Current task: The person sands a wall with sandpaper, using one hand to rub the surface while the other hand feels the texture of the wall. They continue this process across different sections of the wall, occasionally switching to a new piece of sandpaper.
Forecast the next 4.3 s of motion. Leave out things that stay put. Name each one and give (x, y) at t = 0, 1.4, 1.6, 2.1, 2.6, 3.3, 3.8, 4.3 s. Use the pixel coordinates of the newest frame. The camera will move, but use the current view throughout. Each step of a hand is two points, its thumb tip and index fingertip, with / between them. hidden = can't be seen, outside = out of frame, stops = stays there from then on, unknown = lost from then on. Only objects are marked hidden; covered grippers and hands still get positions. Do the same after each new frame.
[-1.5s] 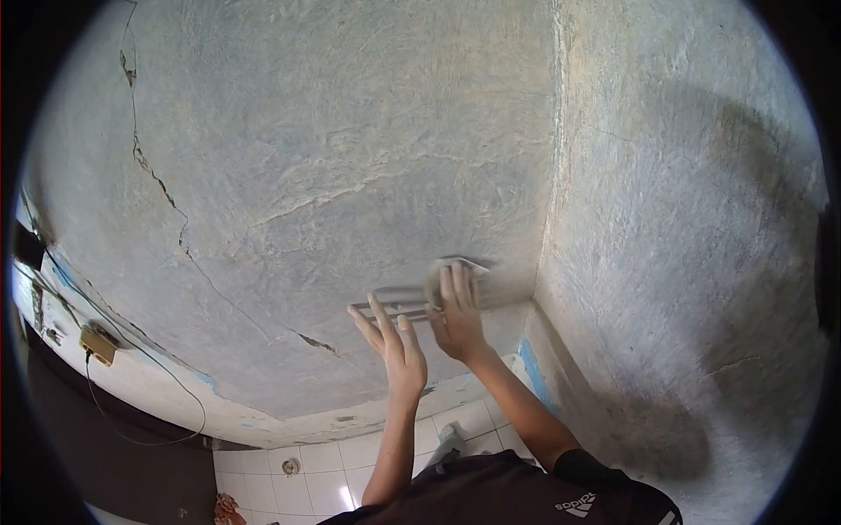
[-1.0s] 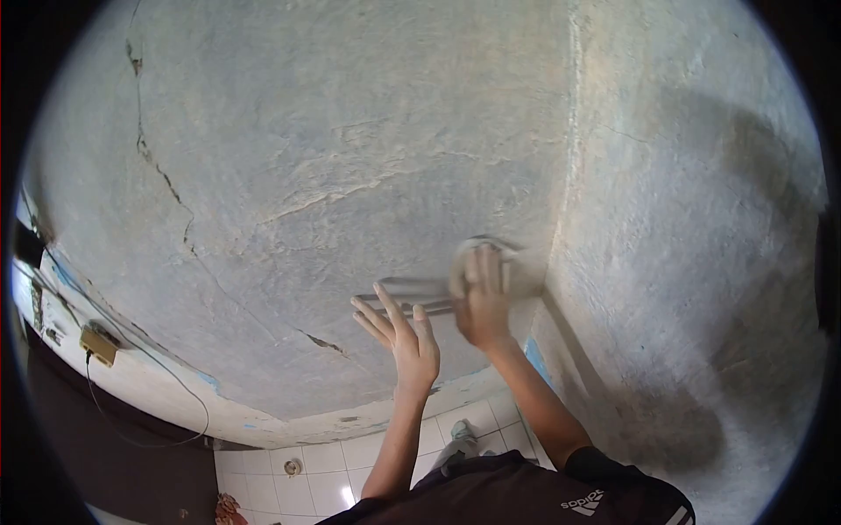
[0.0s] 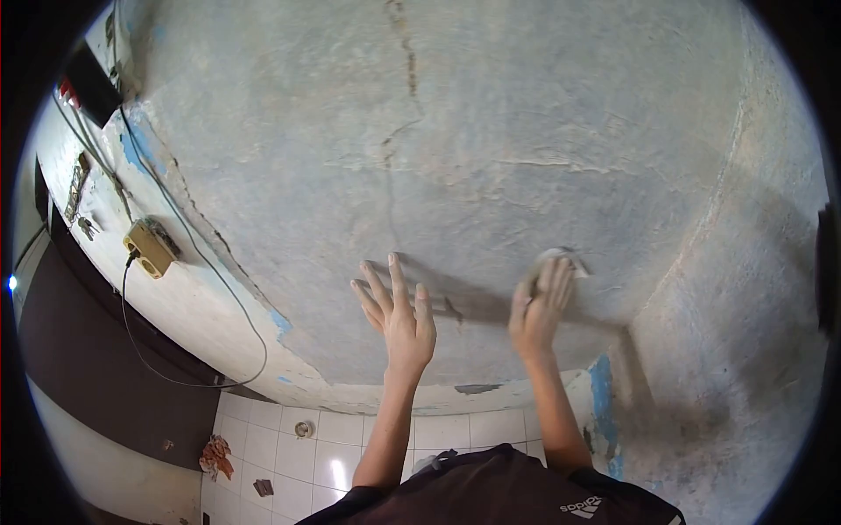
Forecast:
gray sandpaper piece: (559, 268) (451, 337) (419, 342) (475, 335) (605, 286) (577, 278) (572, 264) (562, 243)
left hand: (422, 289)/(391, 259) (326, 322)/(319, 290) (341, 324)/(332, 288) (369, 319)/(356, 284) (491, 306)/(438, 267) unknown
right hand: (519, 290)/(553, 259) (420, 333)/(452, 328) (394, 349)/(424, 338) (453, 345)/(478, 333) (584, 302)/(604, 282) (550, 308)/(571, 267) (546, 295)/(572, 244) (511, 287)/(546, 234)

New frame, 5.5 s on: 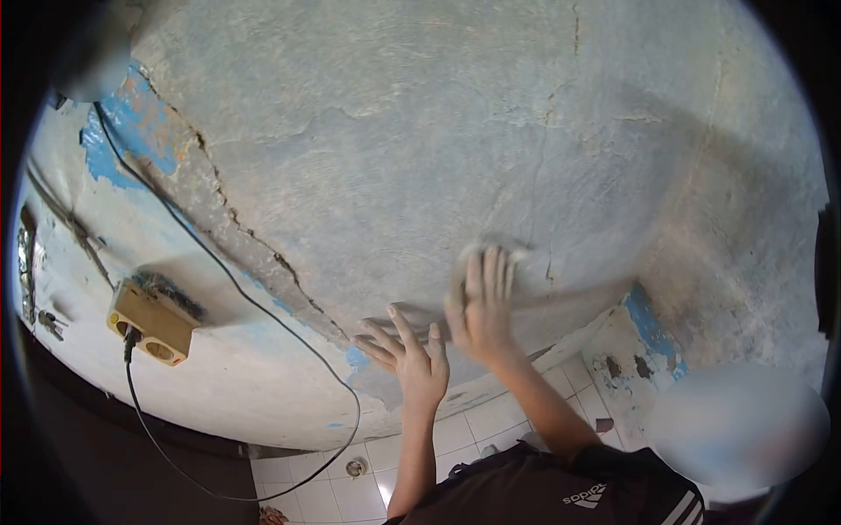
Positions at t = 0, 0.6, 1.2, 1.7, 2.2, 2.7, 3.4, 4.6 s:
gray sandpaper piece: (486, 264) (492, 297) (554, 230) (657, 183) (665, 162) (650, 172) (591, 232) hidden
left hand: (437, 332)/(389, 308) (431, 327)/(387, 305) (483, 304)/(420, 292) (593, 260)/(547, 243) (611, 244)/(576, 231) (606, 250)/(575, 235) (526, 283)/(499, 255) (477, 329)/(440, 301)
right hand: (444, 304)/(469, 254) (459, 322)/(483, 282) (522, 267)/(543, 221) (640, 208)/(648, 177) (648, 182)/(659, 152) (629, 199)/(643, 165) (558, 269)/(579, 223) unknown

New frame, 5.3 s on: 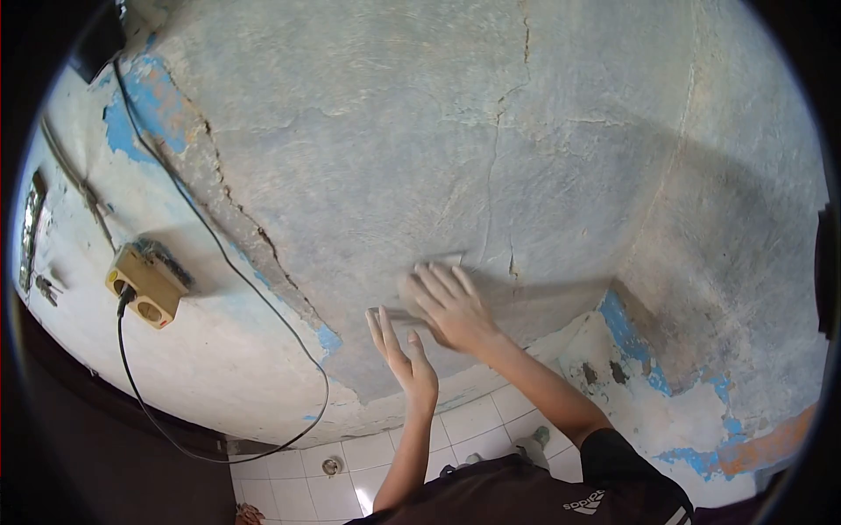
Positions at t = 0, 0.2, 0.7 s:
gray sandpaper piece: (430, 282) (405, 250) (410, 244)
left hand: (412, 331)/(381, 308) (399, 328)/(364, 304) (372, 335)/(351, 310)
right hand: (425, 312)/(408, 280) (409, 291)/(379, 263) (404, 267)/(398, 225)

